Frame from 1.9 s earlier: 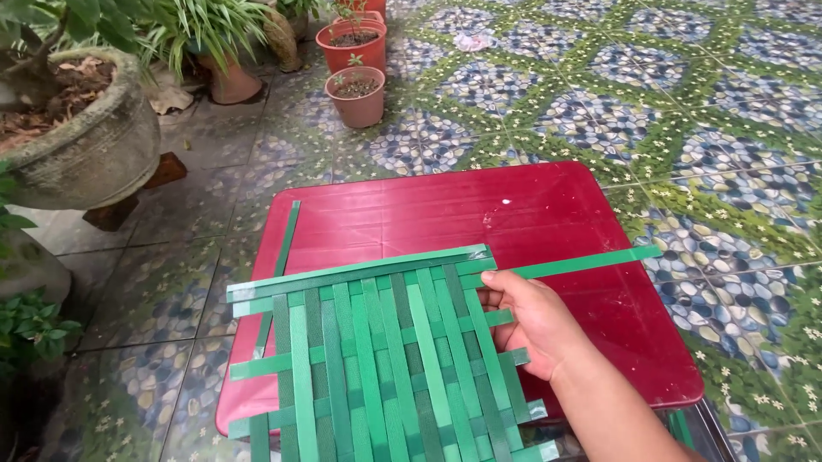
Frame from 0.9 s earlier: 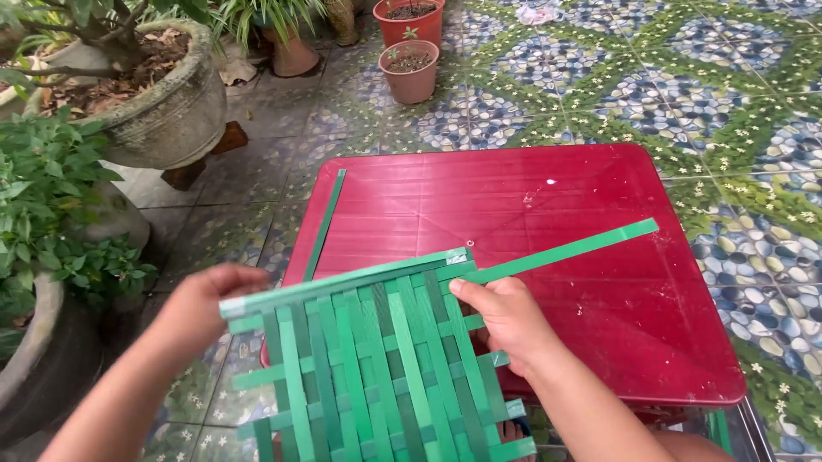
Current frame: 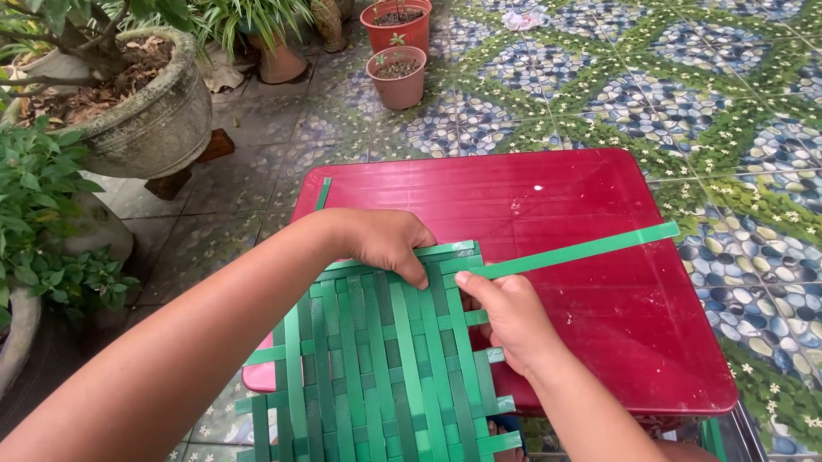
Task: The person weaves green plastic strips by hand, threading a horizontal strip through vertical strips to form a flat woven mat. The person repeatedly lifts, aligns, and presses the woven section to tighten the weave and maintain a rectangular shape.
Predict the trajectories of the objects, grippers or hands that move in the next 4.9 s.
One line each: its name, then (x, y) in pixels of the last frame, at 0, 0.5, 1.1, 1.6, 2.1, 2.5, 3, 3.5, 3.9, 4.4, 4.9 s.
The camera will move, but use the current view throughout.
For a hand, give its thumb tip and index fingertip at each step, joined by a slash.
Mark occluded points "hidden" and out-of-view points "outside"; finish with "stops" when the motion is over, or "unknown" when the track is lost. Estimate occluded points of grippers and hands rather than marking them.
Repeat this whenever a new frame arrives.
green woven mat: (381, 372) (377, 368) (379, 363) (381, 361) (376, 362) (375, 363) (376, 363) (372, 362) (371, 363) (365, 373) (367, 370)
bright green plastic strip: (545, 259) (529, 257) (522, 255) (515, 255) (532, 251) (545, 250) (556, 252) (551, 254) (527, 259) (512, 265) (517, 258)
left hand: (427, 285)/(432, 276) (423, 278)/(424, 270) (426, 275)/(429, 267) (427, 273)/(430, 265) (424, 269)/(435, 263) (396, 290)/(424, 270) (394, 292)/(419, 269) (417, 282)/(428, 257) (417, 282)/(431, 261) (383, 292)/(398, 273) (388, 288)/(410, 274)
right hand: (457, 274)/(463, 290) (483, 261)/(472, 272) (486, 256)/(468, 267) (488, 253)/(472, 266) (476, 259)/(472, 273) (470, 257)/(466, 276) (469, 260)/(468, 275) (467, 256)/(460, 274) (463, 260)/(455, 277) (457, 270)/(445, 283) (467, 267)/(457, 280)

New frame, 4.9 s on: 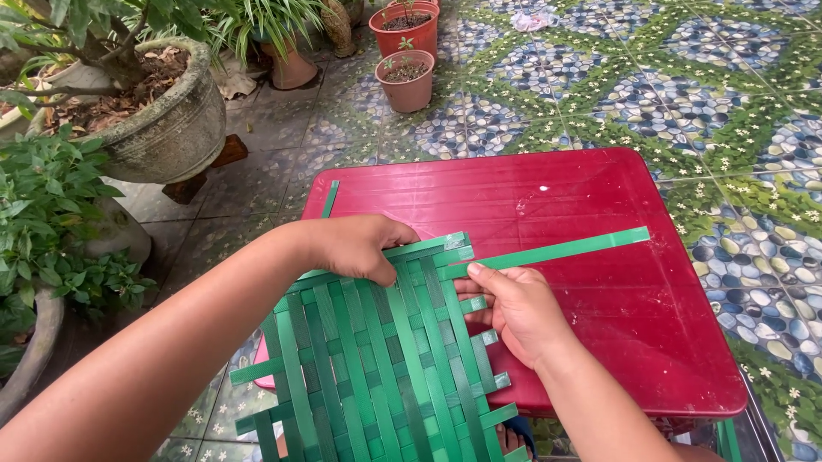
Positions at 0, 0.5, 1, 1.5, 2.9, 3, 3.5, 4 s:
green woven mat: (374, 367) (383, 366) (383, 368) (384, 370) (404, 353) stops
bright green plastic strip: (523, 258) (533, 256) (525, 261) (503, 264) (523, 254) (518, 256) (507, 260) (507, 259)
left hand: (393, 286)/(416, 273) (372, 293)/(403, 264) (374, 301)/(404, 275) (373, 298)/(409, 270) (386, 270)/(406, 249) (368, 294)/(404, 256) (360, 289)/(397, 256) (359, 275)/(383, 256)
right hand: (472, 267)/(462, 280) (470, 266)/(464, 281) (460, 273)/(456, 285) (468, 270)/(464, 284) (490, 258)/(487, 271) (491, 259)/(487, 270) (486, 263)/(475, 275) (488, 264)/(485, 277)

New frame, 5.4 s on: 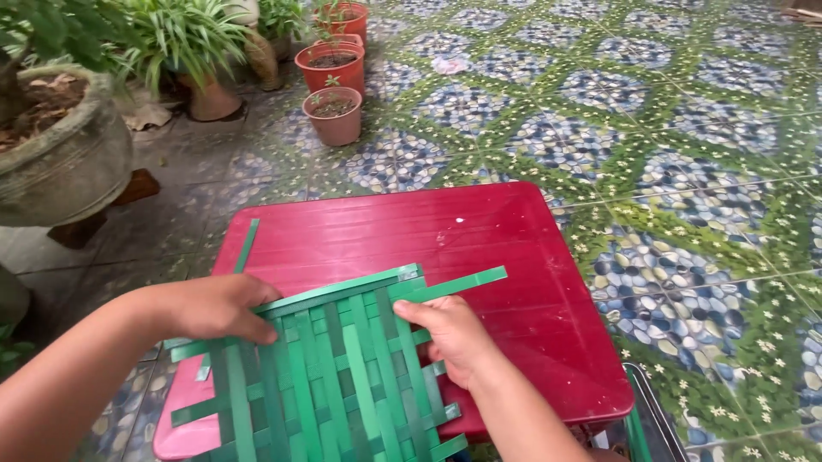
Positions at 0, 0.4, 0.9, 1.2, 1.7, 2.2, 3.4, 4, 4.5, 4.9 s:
green woven mat: (321, 400) (323, 400) (333, 395) (333, 393) (327, 388) (334, 381) (340, 372) (344, 386) stops
bright green plastic strip: (424, 294) (428, 290) (434, 286) stops
left hand: (273, 337)/(269, 338) (262, 337)/(244, 335) (278, 326)/(275, 325) (278, 324)/(279, 325) (270, 329)/(272, 332) (275, 330)/(284, 338) (280, 328)/(251, 319) (277, 320)/(260, 326) (282, 318)/(269, 320) (281, 328)/(268, 328)
right hand: (396, 305)/(398, 316) (403, 295)/(416, 312) (414, 289)/(415, 300) (414, 290)/(413, 304) (413, 288)/(423, 304) (417, 285)/(423, 300) (416, 282)/(418, 301) stops

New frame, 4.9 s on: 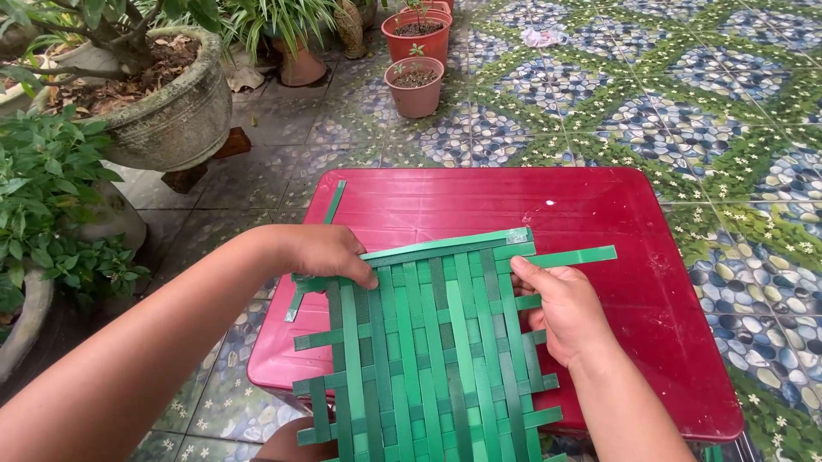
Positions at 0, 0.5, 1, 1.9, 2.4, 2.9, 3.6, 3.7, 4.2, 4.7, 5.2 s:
green woven mat: (425, 352) (443, 323) (500, 278) (499, 273) stops
bright green plastic strip: (532, 262) (601, 228) (725, 219) (720, 226) (705, 222) (707, 219) (691, 214) (693, 214) (675, 215) (684, 211) (675, 213)
left hand: (371, 285)/(357, 283) (380, 246)/(351, 232) (422, 208)/(384, 194) (416, 216)/(373, 209) (411, 217)/(367, 211) (412, 217)/(364, 211) (347, 225)/(347, 219) (351, 225)/(346, 219) (363, 229)/(348, 220) (375, 220)/(353, 212) (374, 225)/(358, 201)
right hand: (511, 257)/(508, 276) (575, 222)/(571, 246) (680, 214)/(661, 219) (668, 223)/(655, 229) (650, 223)/(643, 238) (673, 221)/(661, 221) (658, 217)/(645, 217) (658, 218)/(642, 218) (642, 222)/(630, 217) (659, 210)/(632, 216) (651, 217)/(634, 220)

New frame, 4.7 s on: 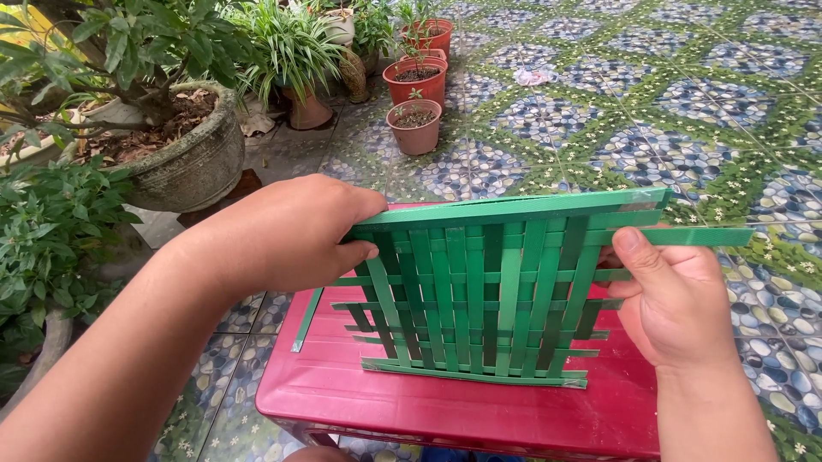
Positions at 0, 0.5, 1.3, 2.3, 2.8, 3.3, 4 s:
bright green plastic strip: (645, 236) (640, 238) (636, 244) (631, 245) (619, 247) (647, 242) (653, 236)
left hand: (367, 253)/(348, 246) (365, 256)/(352, 236) (352, 261)/(340, 239) (358, 261)/(349, 239) (351, 251)/(357, 230) (334, 239)/(353, 243) (337, 239)/(359, 240)
right hand: (622, 236)/(602, 242) (617, 242)/(606, 245) (605, 248)/(596, 248) (611, 247)/(610, 236) (635, 250)/(636, 232) (695, 230)/(683, 215) (652, 248)/(660, 207)

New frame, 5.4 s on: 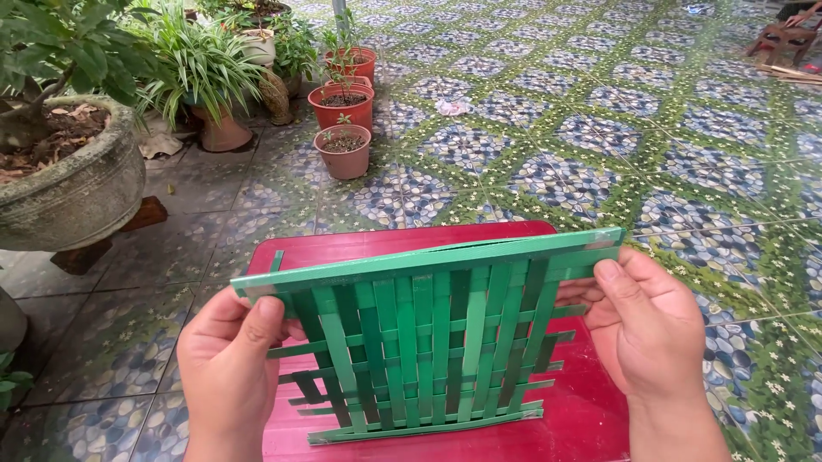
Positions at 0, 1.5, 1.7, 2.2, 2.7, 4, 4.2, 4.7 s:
green woven mat: (426, 346) (421, 359) (419, 362) (417, 363) stops
bright green plastic strip: (572, 272) (568, 299) (568, 300) (574, 301) (579, 310) (588, 319) (589, 317) (588, 312)
left hand: (275, 306)/(279, 295) (264, 329)/(277, 313) (262, 332)/(269, 320) (242, 307)/(257, 293) (245, 303)/(262, 299) (227, 306)/(256, 300) (238, 307)/(267, 302) (236, 312)/(263, 292)
right hand: (603, 268)/(578, 258) (588, 295)/(579, 277) (591, 298)/(582, 277) (615, 268)/(610, 245) (621, 272)/(613, 258) (644, 274)/(607, 272) (652, 269)/(619, 268) (646, 275)/(615, 260)

